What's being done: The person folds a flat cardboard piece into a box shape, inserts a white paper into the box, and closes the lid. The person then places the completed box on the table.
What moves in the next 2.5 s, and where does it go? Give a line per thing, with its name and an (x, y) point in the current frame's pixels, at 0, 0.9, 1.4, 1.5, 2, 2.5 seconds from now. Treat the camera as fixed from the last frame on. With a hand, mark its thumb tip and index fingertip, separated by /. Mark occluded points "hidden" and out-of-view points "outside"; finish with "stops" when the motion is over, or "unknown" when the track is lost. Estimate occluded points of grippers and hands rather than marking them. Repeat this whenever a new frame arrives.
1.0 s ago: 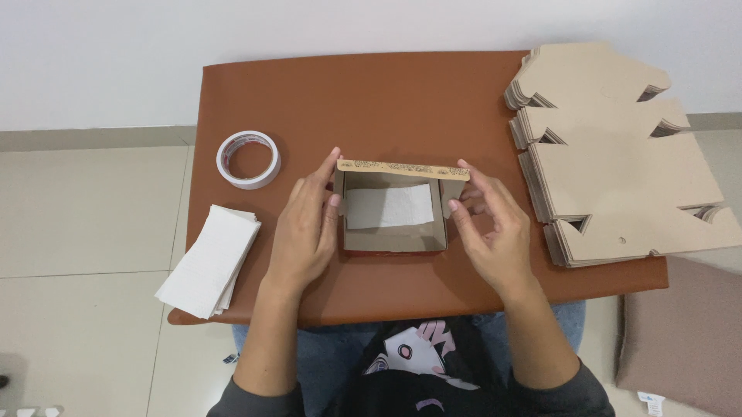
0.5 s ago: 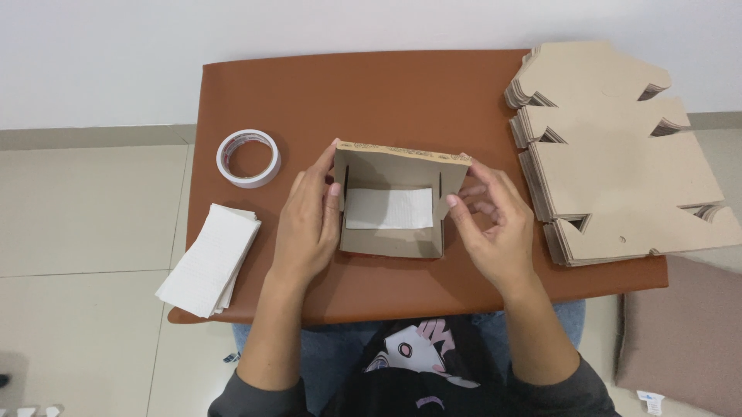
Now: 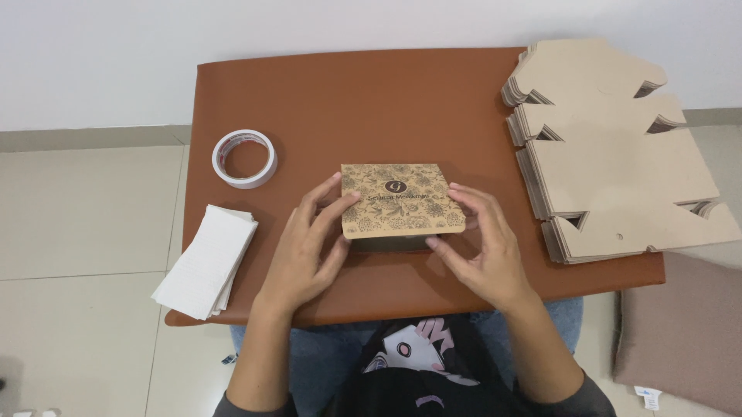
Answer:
cardboard box with floral printed lid: (400, 206) (393, 210) (391, 209) (391, 208) (389, 208) (384, 208)
left hand: (346, 236)/(356, 195) (360, 250)/(368, 212) (362, 253)/(371, 229) (361, 253)/(373, 230) (363, 255)/(375, 238) (349, 253)/(328, 212)
right hand: (434, 239)/(451, 194) (425, 247)/(435, 213) (429, 248)/(425, 239) (430, 247)/(425, 240) (431, 247)/(423, 244) (421, 256)/(421, 217)

